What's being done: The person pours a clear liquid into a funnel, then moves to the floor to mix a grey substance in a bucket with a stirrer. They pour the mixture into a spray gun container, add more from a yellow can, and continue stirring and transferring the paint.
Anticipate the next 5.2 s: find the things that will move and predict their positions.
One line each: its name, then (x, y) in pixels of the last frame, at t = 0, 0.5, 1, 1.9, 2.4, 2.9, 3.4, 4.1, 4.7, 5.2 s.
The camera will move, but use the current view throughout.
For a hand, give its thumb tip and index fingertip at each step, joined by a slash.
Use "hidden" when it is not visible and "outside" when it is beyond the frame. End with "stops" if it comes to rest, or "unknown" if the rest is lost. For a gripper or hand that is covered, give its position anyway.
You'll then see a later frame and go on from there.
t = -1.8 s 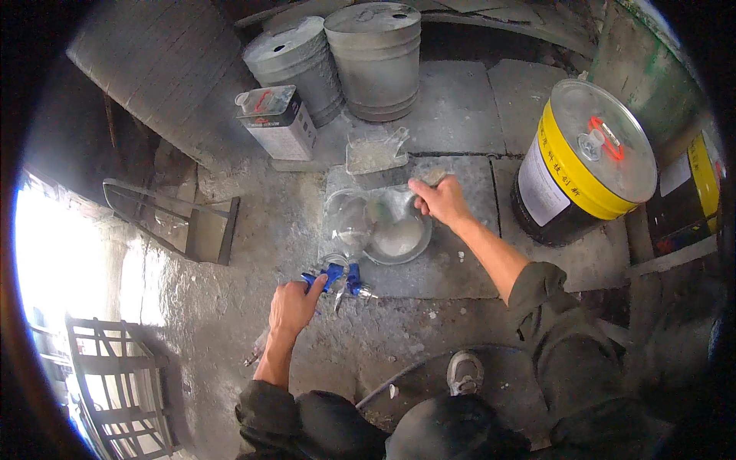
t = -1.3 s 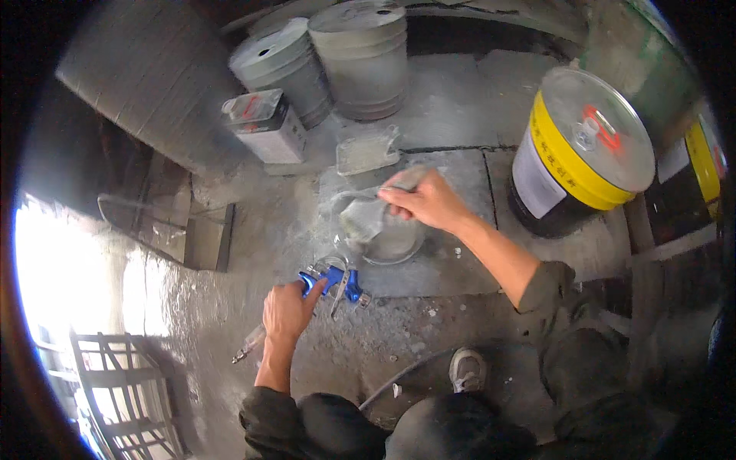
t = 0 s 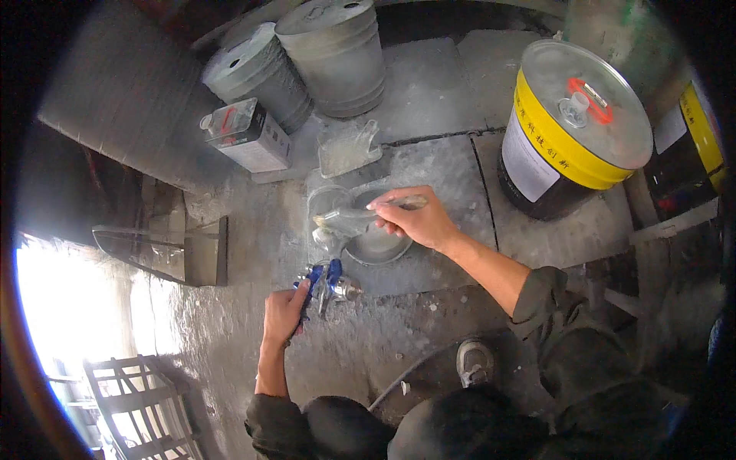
blue spray gun with paint cup: (328, 267) (327, 262) (321, 255) (322, 223) (331, 221) (325, 219) (330, 223) (331, 221) (333, 218) (346, 266)
flat paintbrush: (366, 213) (365, 216) (391, 226) (391, 216) (385, 226) (396, 246) (368, 217) (397, 217) (384, 214) (382, 210)
left hand: (304, 284)/(302, 313) (304, 278)/(306, 312) (303, 272)/(301, 300) (324, 260)/(323, 263) (339, 253)/(337, 256) (335, 250)/(339, 255) (339, 254)/(340, 257) (330, 257)/(329, 256) (325, 265)/(321, 258) (306, 291)/(313, 272)
right hand: (381, 203)/(375, 209) (389, 206)/(383, 211) (395, 234)/(395, 227) (394, 208)/(399, 209) (383, 225)/(386, 225) (400, 249)/(399, 242) (382, 205)/(383, 214) (397, 216)/(405, 215) (400, 198)/(399, 207) (379, 214)/(384, 211)

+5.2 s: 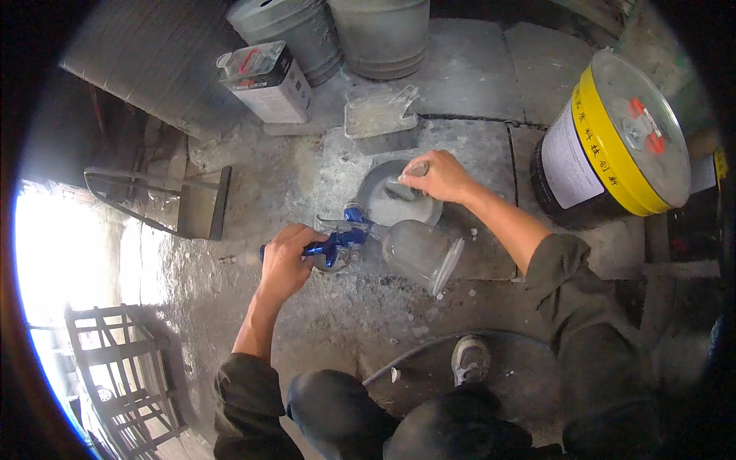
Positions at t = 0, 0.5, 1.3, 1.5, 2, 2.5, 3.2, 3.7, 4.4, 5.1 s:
blue spray gun with paint cup: (358, 237) (362, 234) (345, 208) (334, 207) (331, 216) (333, 219) (333, 209) (327, 201) (331, 228) (312, 231)
flat paintbrush: (406, 182) (396, 179) (392, 209) (406, 206) (410, 202) (403, 160) (415, 192) (415, 181) (412, 202) (419, 144)
left hand: (309, 258)/(320, 239) (312, 251)/(326, 233) (320, 245)/(314, 223) (314, 246)/(309, 238) (298, 234)/(309, 263) (303, 240)/(310, 273) (307, 228)/(312, 255) (309, 216)/(320, 244) (298, 238)/(296, 270) (290, 260)/(303, 284)
right hand: (402, 185)/(407, 183) (402, 163)/(406, 169) (403, 216)/(401, 206) (417, 212)/(414, 204) (411, 208)/(412, 200) (410, 154)/(410, 160) (414, 197)/(420, 192) (436, 160)/(435, 171) (409, 196)/(415, 194) (429, 127)/(427, 139)

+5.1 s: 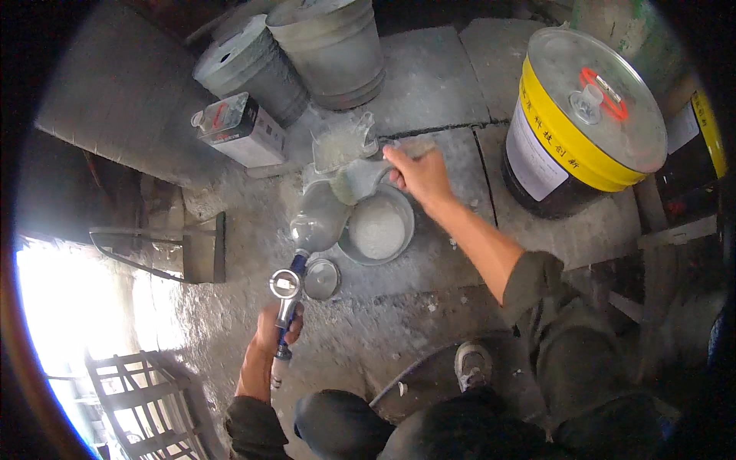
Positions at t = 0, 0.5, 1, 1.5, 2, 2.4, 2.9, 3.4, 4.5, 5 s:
blue spray gun with paint cup: (298, 263) (276, 234) (302, 262) (298, 259) (294, 269) (281, 269) (296, 273) (291, 270) (267, 295) (266, 357)
flat paintbrush: (378, 169) (385, 221) (379, 233) (355, 193) (394, 207) (385, 217) (372, 201) (380, 223) (410, 222) (432, 206)
round metal bowl: (375, 225) (375, 225) (375, 225) (375, 225) (375, 225) (375, 225) (375, 225) (375, 225) (383, 219) (409, 208)
left hand: (282, 292)/(297, 312) (278, 279)/(287, 274) (310, 293)/(306, 294) (309, 310)/(294, 298) (302, 314)/(292, 304) (291, 319)/(282, 311) (299, 320)/(289, 310) (279, 312)/(272, 301) (284, 337)/(279, 344) (288, 387)/(285, 392)
right hand: (384, 151)/(386, 163) (385, 232)/(388, 220) (380, 237)/(382, 227) (359, 178)/(369, 187) (392, 195)/(397, 204) (385, 221)/(392, 215) (381, 189)/(381, 197) (389, 234)/(379, 230) (416, 203)/(421, 212) (439, 191)/(448, 199)

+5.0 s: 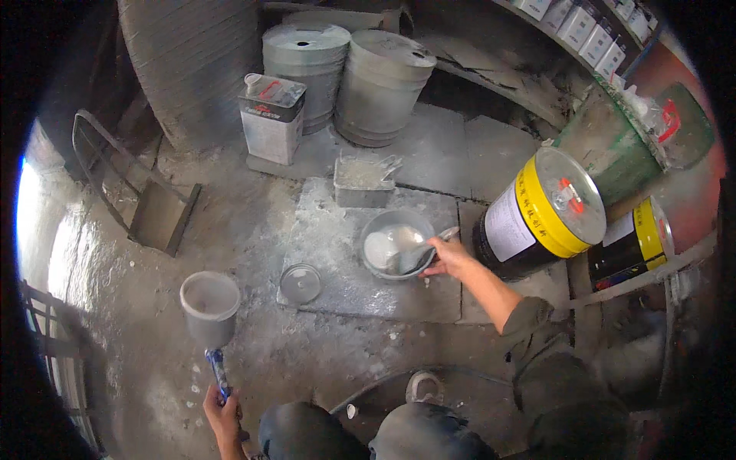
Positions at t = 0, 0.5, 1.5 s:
blue spray gun with paint cup: (214, 352) (202, 370) (239, 360)
flat paintbrush: (421, 247) (455, 171) (399, 235)
round metal bowl: (398, 245) (453, 173) (379, 228)
left hand: (233, 391)/(228, 397) (222, 405)/(219, 410) (255, 391)/(250, 388)
right hand: (426, 238)/(426, 248) (461, 185)/(474, 157) (429, 250)/(430, 246)

